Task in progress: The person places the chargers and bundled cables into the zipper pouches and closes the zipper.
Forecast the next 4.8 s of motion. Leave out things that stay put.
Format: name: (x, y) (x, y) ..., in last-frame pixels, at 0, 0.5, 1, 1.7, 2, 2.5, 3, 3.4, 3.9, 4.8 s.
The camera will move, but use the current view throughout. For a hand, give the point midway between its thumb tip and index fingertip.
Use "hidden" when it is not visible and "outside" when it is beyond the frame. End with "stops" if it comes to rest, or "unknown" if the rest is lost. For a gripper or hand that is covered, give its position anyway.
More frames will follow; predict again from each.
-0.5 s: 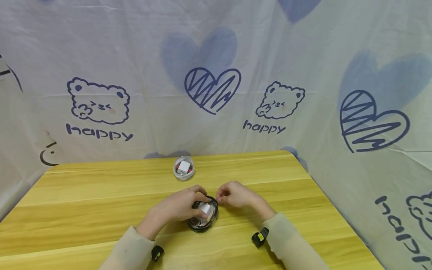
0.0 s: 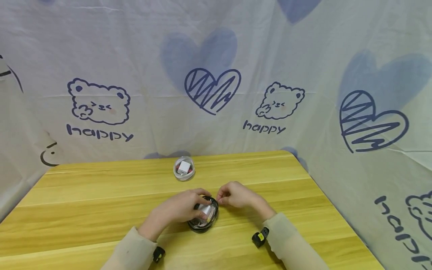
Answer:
right hand: (217, 199) (219, 202) (217, 199) (218, 202) (218, 202) (216, 200) (217, 203) (218, 204) (217, 203) (209, 206)

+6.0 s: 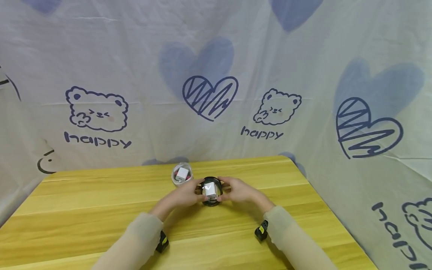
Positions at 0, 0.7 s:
round black zipper pouch with clear window: (211, 191) (212, 178)
left hand: (206, 186) (207, 172)
right hand: (216, 185) (217, 174)

